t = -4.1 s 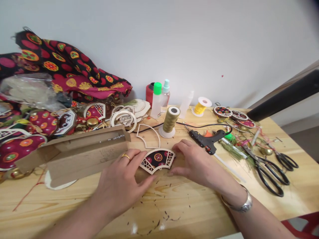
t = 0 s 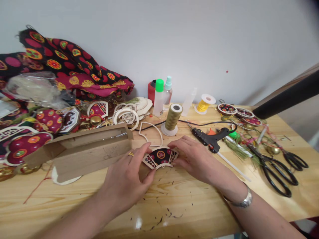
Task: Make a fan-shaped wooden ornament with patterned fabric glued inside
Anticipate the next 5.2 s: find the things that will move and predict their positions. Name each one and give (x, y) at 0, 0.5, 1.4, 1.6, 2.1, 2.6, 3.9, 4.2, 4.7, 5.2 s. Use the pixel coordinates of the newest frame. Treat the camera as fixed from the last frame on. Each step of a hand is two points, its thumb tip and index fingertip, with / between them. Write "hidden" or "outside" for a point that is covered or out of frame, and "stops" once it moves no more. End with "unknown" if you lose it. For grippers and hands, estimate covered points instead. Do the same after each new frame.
right hand: (173, 160)/(169, 151) (173, 160)/(168, 150) (173, 160)/(162, 152) (172, 160)/(162, 153) (172, 159)/(162, 152) (174, 157)/(163, 150) (171, 162)/(163, 143) (170, 162)/(163, 142) (173, 157)/(165, 142) (171, 169)/(167, 138)

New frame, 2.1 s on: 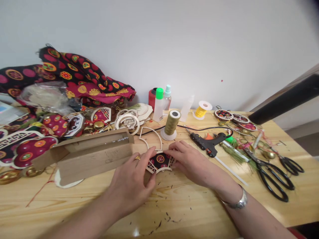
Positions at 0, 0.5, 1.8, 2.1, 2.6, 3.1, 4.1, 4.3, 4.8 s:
left hand: (151, 171)/(156, 147) (150, 171)/(155, 148) (153, 169)/(155, 146) (153, 168)/(155, 146) (154, 169)/(156, 146) (153, 175)/(150, 145) (153, 171)/(154, 148) (152, 171)/(155, 154) (152, 172)/(156, 156)
right hand: (172, 163)/(162, 156) (173, 161)/(162, 154) (170, 166)/(163, 147) (169, 166)/(163, 147) (172, 161)/(164, 146) (170, 172)/(167, 142) (169, 170)/(165, 152) (169, 169)/(163, 154) (169, 169)/(163, 157)

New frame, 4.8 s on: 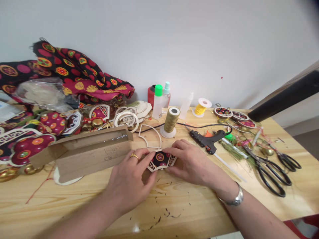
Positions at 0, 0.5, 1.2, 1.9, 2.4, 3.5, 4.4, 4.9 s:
fan-shaped wooden lattice ornament with patterned fabric: (160, 159) (160, 159) (160, 159) (160, 159) (160, 159) (161, 159) (170, 160) (170, 175)
left hand: (152, 169)/(156, 154) (152, 168)/(157, 154) (152, 168)/(157, 154) (153, 167)/(156, 154) (152, 167)/(156, 154) (153, 168)/(153, 142) (158, 171)/(161, 147) (152, 168)/(159, 155)
right hand: (168, 166)/(162, 154) (167, 166)/(162, 154) (167, 166)/(162, 154) (167, 167)/(162, 154) (168, 166)/(162, 153) (171, 173)/(174, 154) (174, 162)/(170, 148) (173, 173)/(175, 170)

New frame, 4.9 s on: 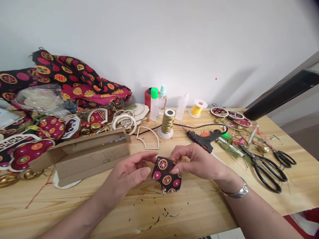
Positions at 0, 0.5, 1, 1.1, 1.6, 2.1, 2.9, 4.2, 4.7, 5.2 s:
fan-shaped wooden lattice ornament with patterned fabric: (166, 175) (166, 183) (157, 163) (158, 161) (159, 161) (159, 161) (159, 161) (156, 166) (157, 162) (157, 162)
plain fan-shaped wooden outline frame: (149, 138) (149, 138) (149, 138) (149, 138) (149, 138) (149, 138) (149, 138) (146, 139) (150, 142) (153, 153)
left hand: (149, 169)/(156, 156) (157, 171)/(159, 169) (147, 154)/(146, 155) (147, 154)/(146, 154) (150, 158)/(149, 156) (149, 163)/(151, 153) (152, 166)/(157, 161) (144, 165)/(152, 164) (139, 158)/(143, 172) (145, 151)/(146, 160)
right hand: (169, 173)/(172, 170) (167, 181)/(166, 176) (164, 183)/(163, 151) (164, 182)/(163, 152) (165, 170)/(166, 156) (165, 173)/(164, 155) (167, 164)/(166, 161) (151, 150)/(153, 151) (162, 155)/(161, 158) (168, 162)/(164, 158)

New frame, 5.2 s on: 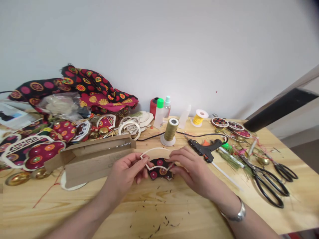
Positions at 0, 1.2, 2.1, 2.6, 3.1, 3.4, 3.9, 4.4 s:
plain fan-shaped wooden outline frame: (158, 159) (162, 165) (160, 167) (159, 167) (159, 165) (159, 166) (166, 180) (171, 213)
translucent white glue bottle: (184, 117) (184, 117) (184, 117) (184, 117) (184, 114) (185, 115) (207, 112) (178, 141)
left hand: (150, 157)/(150, 166) (153, 174)/(153, 155) (152, 174)/(149, 155) (151, 173)/(149, 155) (153, 173)/(149, 154) (153, 173)/(149, 154) (155, 187)/(158, 164) (164, 225)/(171, 193)
right hand: (171, 169)/(168, 165) (170, 174)/(167, 157) (200, 133)/(199, 138) (180, 119)/(184, 113) (186, 123)/(179, 117) (183, 122)/(173, 116) (219, 111)/(209, 110) (167, 154)/(168, 154)

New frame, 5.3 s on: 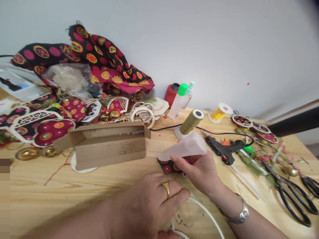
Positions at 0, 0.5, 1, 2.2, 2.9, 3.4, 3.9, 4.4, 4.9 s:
translucent white glue bottle: (185, 147) (186, 146) (188, 144) (188, 149) (204, 141) (249, 130) (206, 145) (203, 147) (206, 145)
left hand: outside/(192, 198) (183, 230)/(190, 195) (183, 225)/(192, 192) (182, 226)/(192, 194) (182, 225)/(192, 192) (182, 227)/(192, 195) (180, 227)/(192, 194) (182, 226)/(193, 194) (182, 225)/(192, 193)
right hand: (172, 156)/(174, 154) (172, 155)/(175, 155) (180, 146)/(179, 149) (175, 157)/(176, 155) (200, 144)/(195, 145) (242, 129)/(224, 132) (193, 150)/(195, 147) (189, 153)/(191, 149) (193, 150)/(196, 146)

